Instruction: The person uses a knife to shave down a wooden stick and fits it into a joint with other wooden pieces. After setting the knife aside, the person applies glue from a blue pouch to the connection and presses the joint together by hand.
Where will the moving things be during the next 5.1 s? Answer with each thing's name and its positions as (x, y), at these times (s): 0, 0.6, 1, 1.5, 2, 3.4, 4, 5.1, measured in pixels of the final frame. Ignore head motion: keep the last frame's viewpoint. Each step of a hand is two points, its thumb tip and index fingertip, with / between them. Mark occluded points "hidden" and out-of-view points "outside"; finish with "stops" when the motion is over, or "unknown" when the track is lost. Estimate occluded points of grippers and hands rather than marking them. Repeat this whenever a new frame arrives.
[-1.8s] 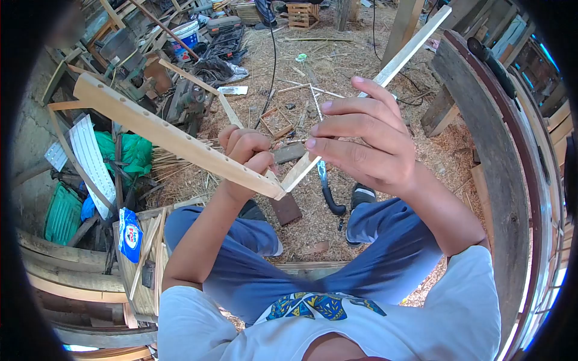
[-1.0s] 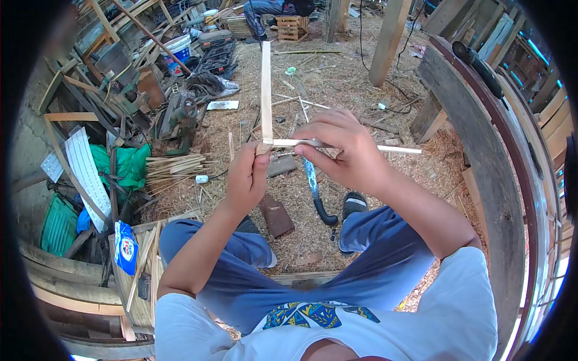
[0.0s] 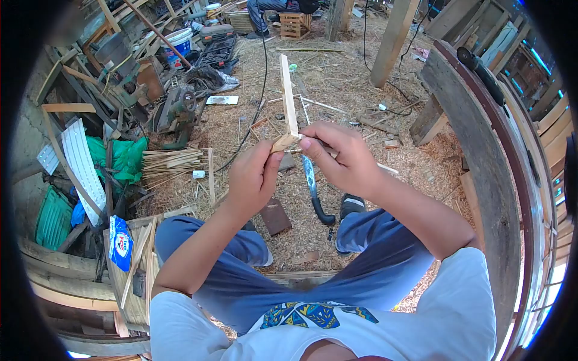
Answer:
joined wooden stick frame: (291, 138) (293, 140) (294, 141) (295, 141) (261, 124) (243, 146) (240, 150) (262, 125)
left hand: (280, 154)/(277, 148) (282, 158)/(281, 146) (284, 159)/(281, 153) (285, 159)/(280, 155) (254, 134)/(251, 131) (244, 154)/(232, 156) (238, 159)/(228, 161) (254, 139)/(247, 141)
right hand: (303, 143)/(301, 141) (304, 146)/(302, 145) (304, 145)/(302, 144) (305, 143)/(303, 143) (318, 122)/(318, 116) (300, 160)/(302, 158) (300, 165)/(301, 163) (292, 147)/(292, 131)

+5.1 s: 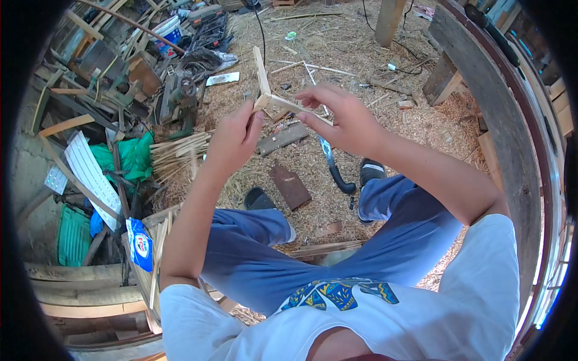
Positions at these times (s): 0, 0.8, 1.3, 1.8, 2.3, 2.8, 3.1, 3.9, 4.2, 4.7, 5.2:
joined wooden stick frame: (266, 98) (280, 116) (279, 117) (279, 117) (279, 119) (275, 116) (259, 108) (241, 104) (236, 103) (234, 96) (202, 89)
left hand: (260, 115)/(252, 118) (282, 135)/(287, 143) (283, 136)/(288, 145) (284, 137)/(289, 145) (284, 139)/(288, 148) (277, 133)/(281, 140) (261, 121)/(267, 129) (244, 110)/(251, 121) (238, 106)/(244, 124) (235, 98)/(240, 122) (193, 88)/(209, 99)
right hand: (303, 119)/(301, 101) (302, 123)/(298, 106) (301, 124)/(296, 109) (301, 125)/(294, 110) (302, 126)/(293, 108) (306, 113)/(299, 87) (323, 82)/(321, 69) (309, 117)/(305, 110) (310, 120)/(305, 113) (318, 114)/(315, 105) (358, 58)/(355, 49)

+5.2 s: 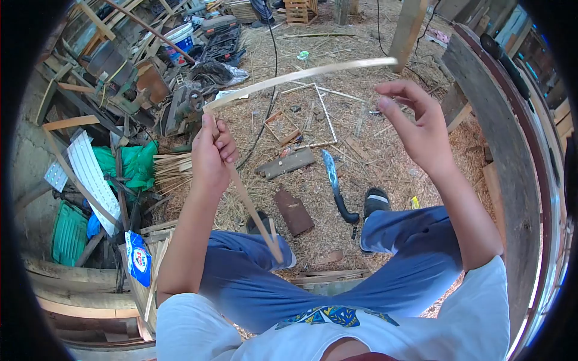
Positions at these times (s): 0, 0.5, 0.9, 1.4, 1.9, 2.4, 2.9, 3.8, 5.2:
joined wooden stick frame: (213, 117) (209, 119) (209, 137) (204, 159) (181, 201) (117, 260) (154, 252) (175, 247) (161, 228)
blue and white glue pouch: (138, 258) (138, 258) (138, 258) (138, 258) (138, 258) (138, 258) (138, 258) (139, 260) (319, 155)
left hand: (204, 115)/(220, 129) (202, 116)/(215, 123) (196, 128)/(209, 129) (189, 153)/(202, 150) (166, 193)/(181, 196) (119, 261)/(143, 264) (156, 255)/(169, 253) (177, 248)/(183, 242) (155, 234)/(187, 236)
right hand: (383, 104)/(380, 92) (370, 118)/(365, 113) (376, 142)/(371, 140) (393, 165)/(387, 163) (387, 193)/(379, 192) (279, 232)/(269, 212) (144, 249)/(140, 239) (135, 241)/(138, 237) (337, 89)/(321, 58)

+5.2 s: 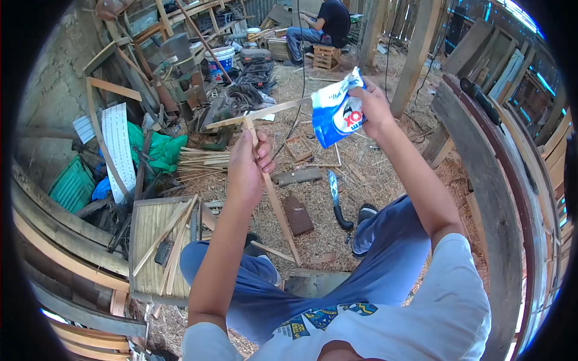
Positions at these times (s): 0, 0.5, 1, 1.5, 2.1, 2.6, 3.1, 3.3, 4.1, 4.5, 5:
joined wooden stick frame: (250, 128) (264, 144) (284, 142) (294, 142) (305, 147) (309, 150) (306, 147) (305, 146) (308, 147) stops
blue and white glue pouch: (339, 112) (340, 150) (338, 156) (335, 161) (335, 160) (332, 154) (331, 149) stops
left hand: (245, 130)/(263, 139) (260, 147)/(275, 154) (284, 150)/(287, 150) (293, 157)/(300, 153) (304, 164)/(311, 165) (308, 167)/(314, 166) (304, 165)/(304, 159) (303, 164)/(302, 162) (304, 165)/(304, 164) stops
right hand: (348, 92)/(343, 79) (331, 131)/(332, 129) (335, 136)/(328, 133) (328, 139)/(328, 136) (323, 142)/(331, 143) (325, 147)/(333, 142) (329, 140)/(334, 137) (330, 140)/(334, 138) (322, 147)/(326, 142) stops

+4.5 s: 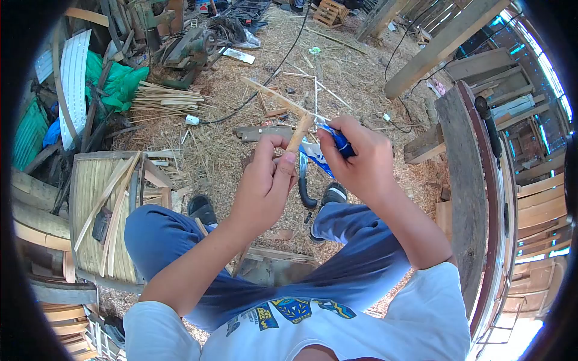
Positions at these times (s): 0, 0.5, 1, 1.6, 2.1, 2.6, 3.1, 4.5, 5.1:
joined wooden stick frame: (303, 125) (306, 127) (304, 125) (305, 126) (304, 127) (306, 130) (307, 131) (318, 157) (321, 162)
blue and white glue pouch: (331, 145) (335, 146) (334, 146) (338, 144) (336, 149) (340, 148) (340, 150) (385, 160) (375, 165)
left hand: (291, 154)/(289, 148) (293, 157)/(291, 150) (293, 155)/(292, 149) (292, 157)/(291, 152) (293, 157)/(292, 150) (293, 161)/(293, 154) (294, 163)/(293, 158) (291, 173)/(295, 157) (291, 177)/(297, 160)
right hand: (322, 135)/(331, 131) (324, 135)/(335, 134) (319, 137)/(330, 136) (326, 133)/(338, 135) (322, 140)/(335, 140) (326, 138)/(340, 139) (325, 143)/(339, 142) (366, 160)/(369, 148) (354, 169)/(356, 156)

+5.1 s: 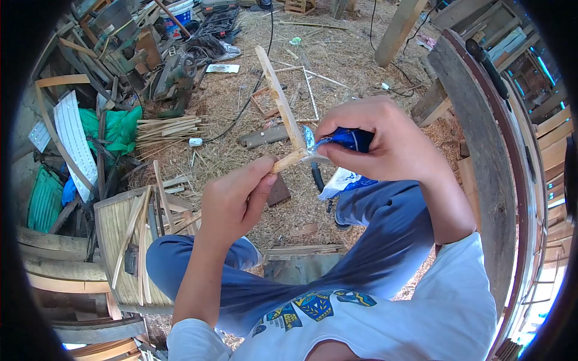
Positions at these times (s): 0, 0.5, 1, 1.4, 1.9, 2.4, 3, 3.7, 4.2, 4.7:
joined wooden stick frame: (298, 154) (299, 153) (301, 155) (299, 153) (300, 154) (300, 150) (281, 112) (288, 121) stops
blue and white glue pouch: (349, 143) (350, 150) (352, 146) (350, 143) (348, 145) (348, 144) (352, 121) (328, 130) stops
left hand: (271, 177)/(273, 159) (272, 175)/(274, 158) (276, 176)/(276, 159) (273, 176)/(274, 160) (275, 176)/(276, 161) (276, 172)/(275, 157) (264, 153)/(261, 133) (278, 164)/(279, 143) stops
right hand: (326, 153)/(325, 139) (329, 161)/(327, 147) (331, 156)/(329, 143) (330, 154)/(328, 142) (329, 154)/(327, 143) (331, 152)/(331, 142) (333, 118)/(337, 102) (322, 126)/(321, 118) (320, 130)/(317, 122) (318, 133)/(324, 124)

